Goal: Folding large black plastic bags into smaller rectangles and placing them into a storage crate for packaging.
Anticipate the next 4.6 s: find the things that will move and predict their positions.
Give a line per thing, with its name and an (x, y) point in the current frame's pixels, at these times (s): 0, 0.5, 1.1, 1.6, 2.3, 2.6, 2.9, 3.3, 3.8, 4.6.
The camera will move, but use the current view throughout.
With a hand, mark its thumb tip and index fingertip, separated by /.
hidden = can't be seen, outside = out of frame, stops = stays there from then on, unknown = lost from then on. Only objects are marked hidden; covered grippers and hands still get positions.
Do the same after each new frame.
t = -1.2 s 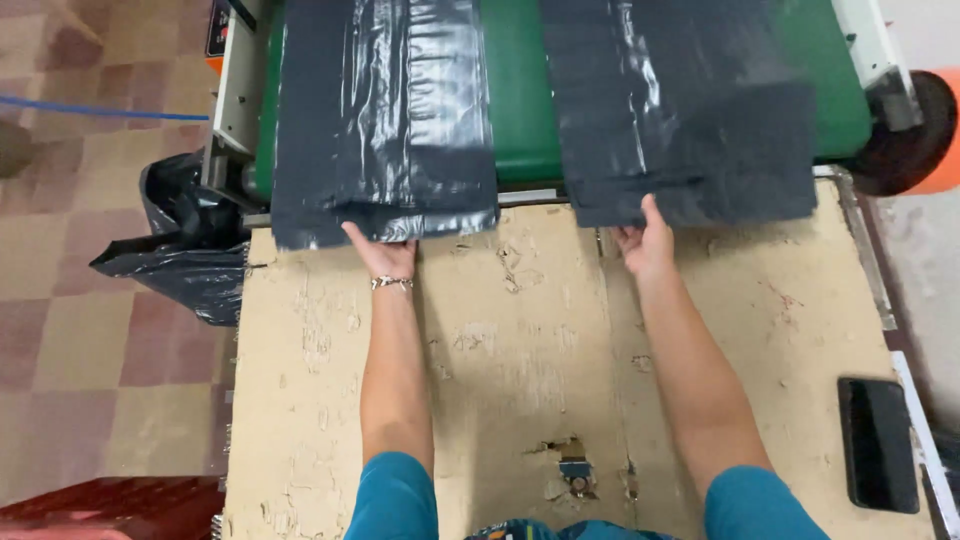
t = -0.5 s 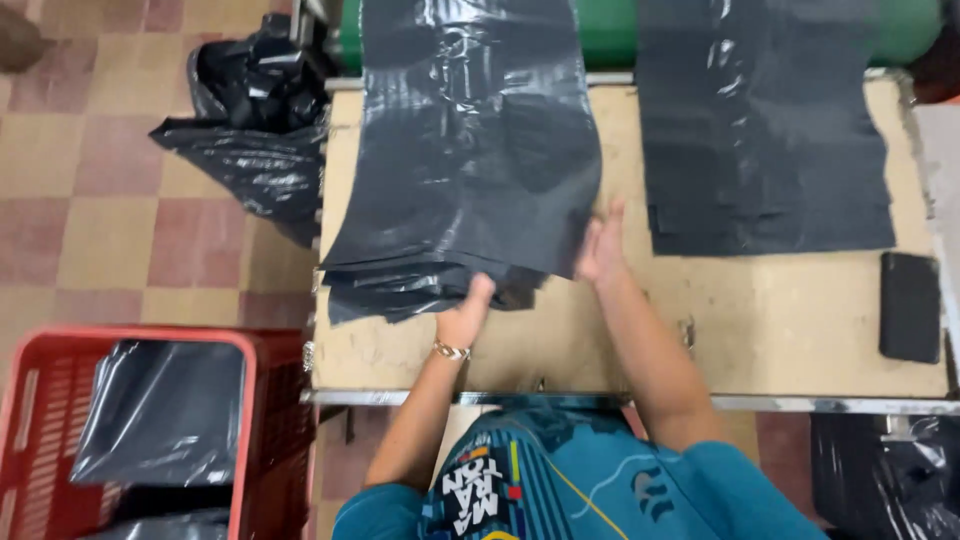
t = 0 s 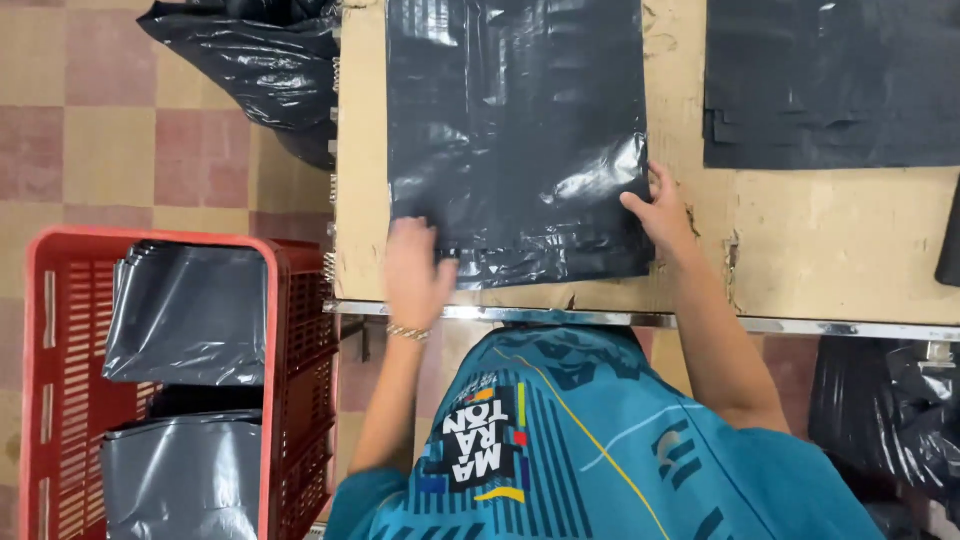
stack of black plastic bags: (516, 127) (520, 109) (535, 125) (552, 212) (540, 106) (535, 101) (520, 104) (519, 109) (520, 111) (518, 119)
left hand: (447, 259)/(432, 231) (509, 252)/(509, 250) (381, 314)/(396, 285) (383, 289)/(369, 290) (422, 215)/(421, 214) (421, 218)/(417, 222) (434, 242)/(418, 242) (421, 242)/(416, 247) (444, 208)/(417, 191) (540, 137)/(517, 100)
right hand: (624, 196)/(651, 163) (630, 198)/(654, 160) (677, 227)/(649, 192) (804, 299)/(775, 274) (633, 49)/(650, 35) (653, 148)/(672, 141) (642, 238)/(661, 233) (662, 222)/(669, 226) (653, 181)/(672, 177) (580, 13)/outside

